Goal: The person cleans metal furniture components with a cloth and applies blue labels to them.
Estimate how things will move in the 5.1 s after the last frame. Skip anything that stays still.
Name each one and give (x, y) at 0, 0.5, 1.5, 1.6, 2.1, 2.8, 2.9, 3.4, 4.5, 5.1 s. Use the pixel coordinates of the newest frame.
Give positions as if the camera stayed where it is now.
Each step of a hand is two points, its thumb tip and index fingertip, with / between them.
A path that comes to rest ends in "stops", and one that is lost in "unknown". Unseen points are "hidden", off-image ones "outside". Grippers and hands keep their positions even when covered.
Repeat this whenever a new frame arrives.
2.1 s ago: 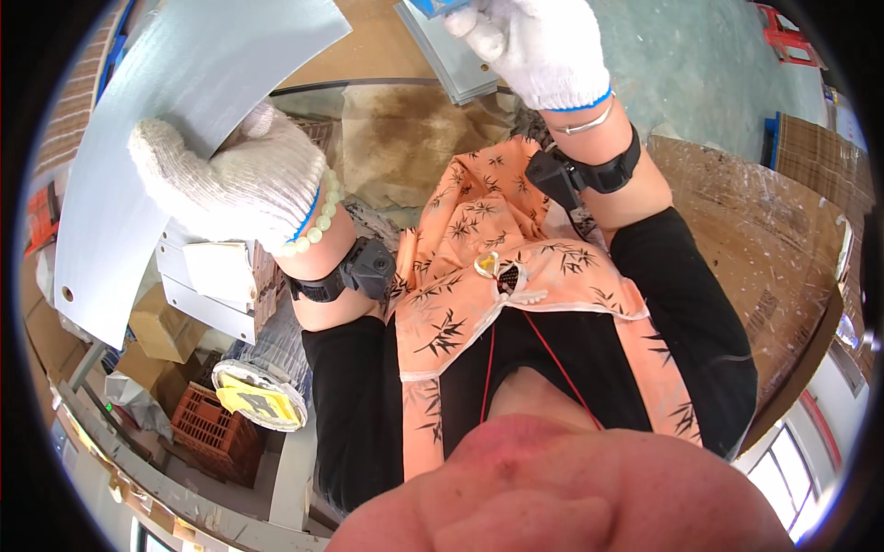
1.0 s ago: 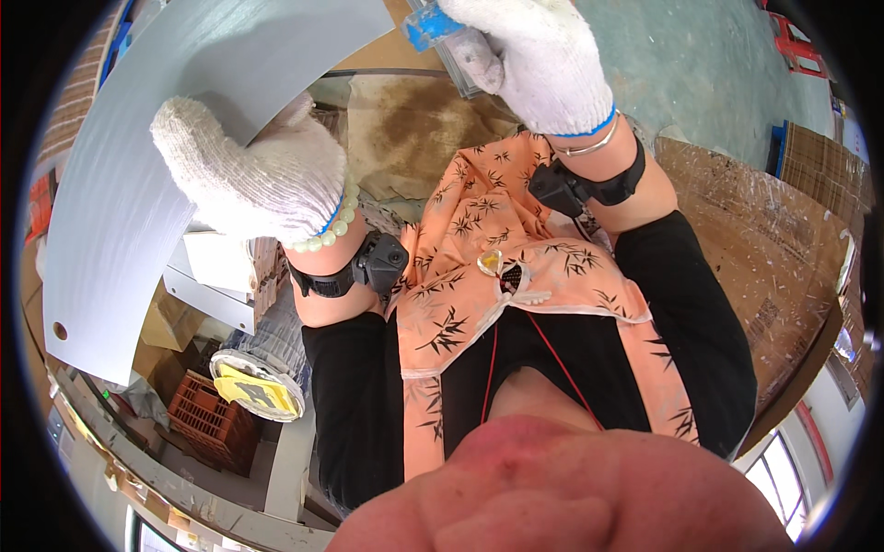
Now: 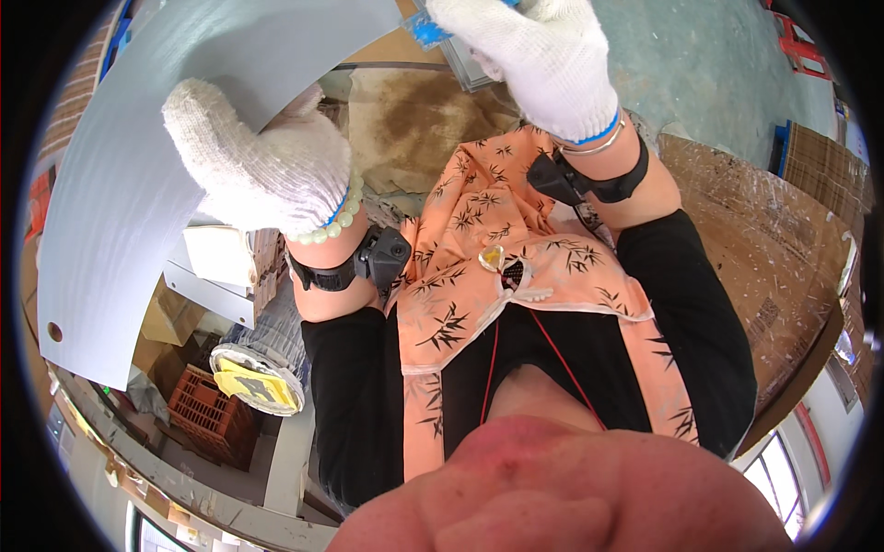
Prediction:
curved grey panel with holes: (156, 94) (152, 109) (188, 62) (278, 15) (434, 43) (488, 115) (485, 117) (478, 122) (475, 128) (465, 131)
left hand: (277, 61)/(187, 98) (256, 74)/(179, 109) (268, 40)/(234, 38) (355, 38)/(323, 9) (460, 136)/(459, 102) (474, 198)/(483, 172) (470, 200)/(479, 174) (461, 201)/(467, 179) (456, 204)/(466, 186) (450, 208)/(462, 184)
right hand: (434, 5)/outside (427, 21)/outside outside outside unknown

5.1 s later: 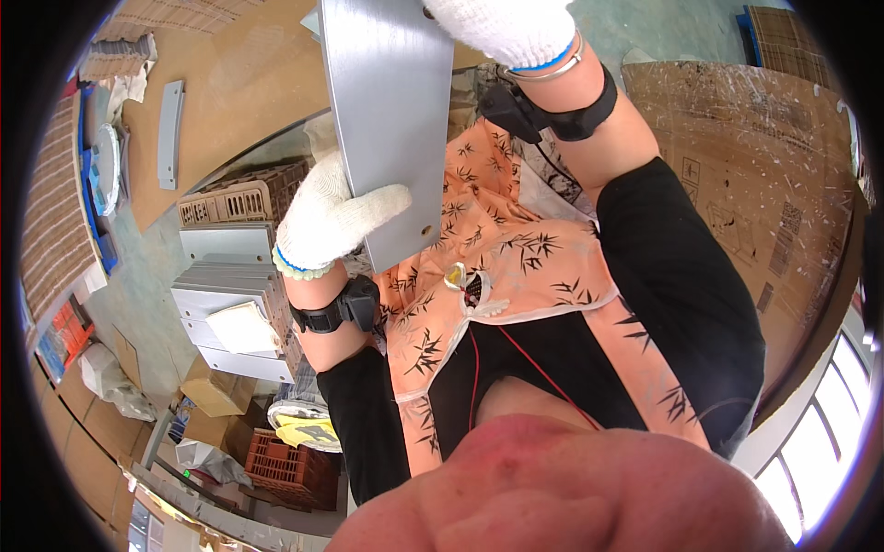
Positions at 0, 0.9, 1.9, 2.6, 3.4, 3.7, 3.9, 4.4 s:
curved grey panel with holes: (391, 113) (390, 116) (385, 123) (384, 122) (381, 84) (362, 66) (256, 170) (253, 198)
left hand: (404, 192)/(413, 166) (403, 195)/(412, 168) (390, 200)/(404, 155) (391, 200)/(406, 152) (377, 128)/(385, 106) (334, 87)/(347, 84) (271, 131)/(308, 146) (269, 140)/(297, 165)

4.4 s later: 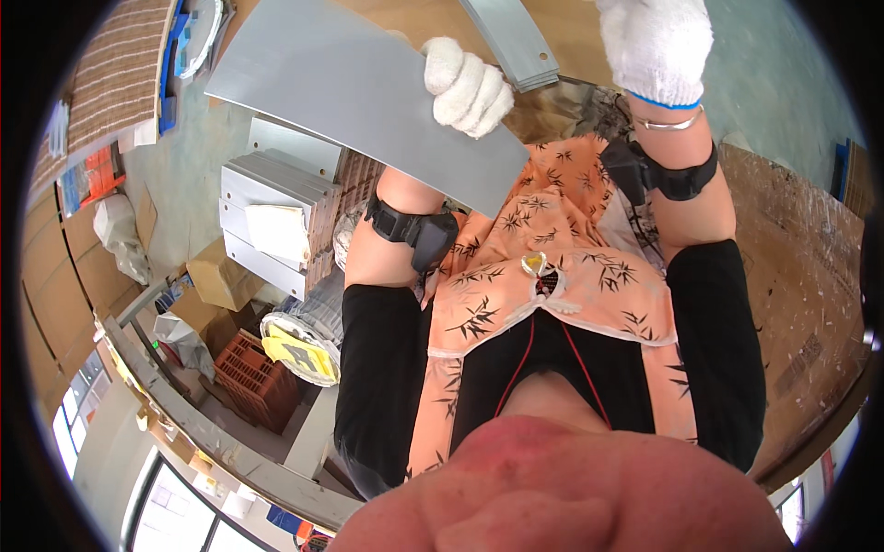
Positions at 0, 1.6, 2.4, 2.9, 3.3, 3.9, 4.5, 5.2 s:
curved grey panel with holes: (370, 103) (516, 67) (463, 79) (429, 70) (382, 82) (370, 96) (271, 151) (275, 152)
left hand: (411, 56)/(428, 92) (500, 48)/(509, 73) (474, 56)/(489, 105) (469, 50)/(469, 93) (408, 35)/(393, 51) (388, 36)/(361, 61) (208, 106)/(223, 137) (217, 100)/(228, 133)

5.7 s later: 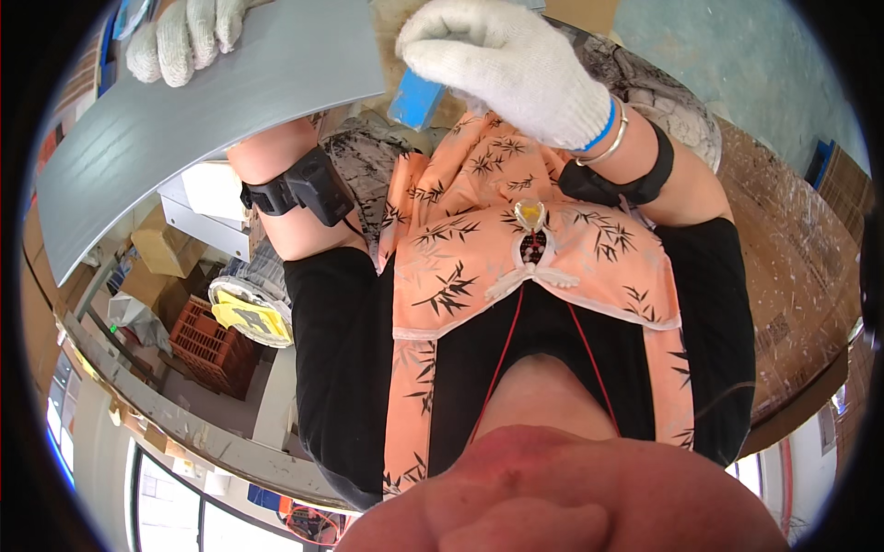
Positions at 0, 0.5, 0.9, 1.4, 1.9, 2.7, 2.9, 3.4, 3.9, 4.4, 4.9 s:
curved grey panel with holes: (197, 105) (201, 99) (207, 91) (209, 89) (204, 78) outside outside outside stops
small blue scraper: (418, 95) (415, 75) (419, 95) (417, 67) (413, 114) outside outside outside outside outside outside
left hand: (122, 62)/(136, 94) (128, 58)/(145, 85) (132, 46)/(142, 82) (134, 48)/(147, 79) (140, 51)/(150, 76) outside outside outside outside outside outside
right hand: (412, 48)/(416, 56) (418, 32)/(418, 44) (398, 86)/(395, 63) (421, 33)/(421, 22) (397, 104)/(392, 86) outside unknown

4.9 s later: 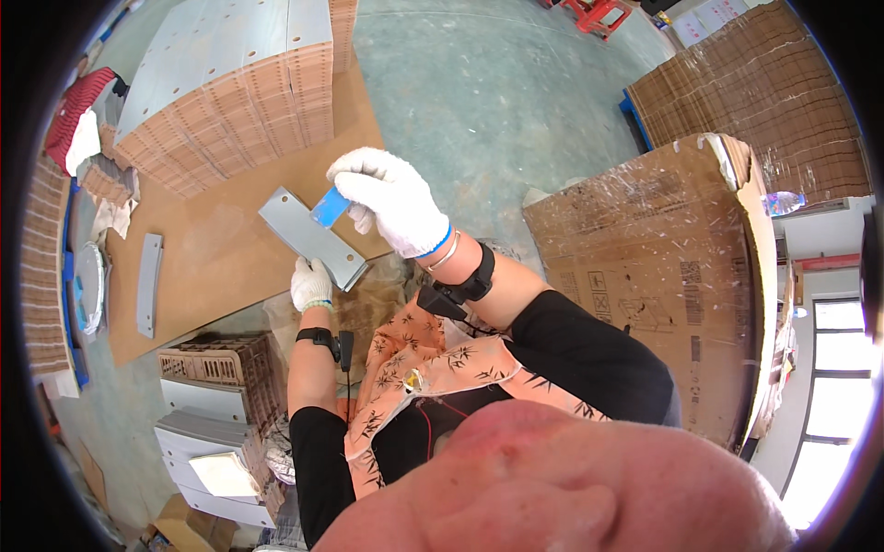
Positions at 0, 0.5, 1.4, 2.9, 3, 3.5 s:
small blue scraper: (330, 207) (329, 209) (332, 283) (336, 302) (335, 303) (322, 331)
left hand: (314, 258)/(304, 259) (323, 263)/(307, 263) (273, 274)/(284, 263) (308, 301)/(306, 278) (309, 303)/(306, 280) (299, 329)/(295, 310)
right hand: (341, 179)/(333, 178) (337, 180)/(329, 178) (318, 272)/(311, 268) (312, 296)/(314, 289) (312, 299)/(314, 293) (299, 327)/(295, 319)

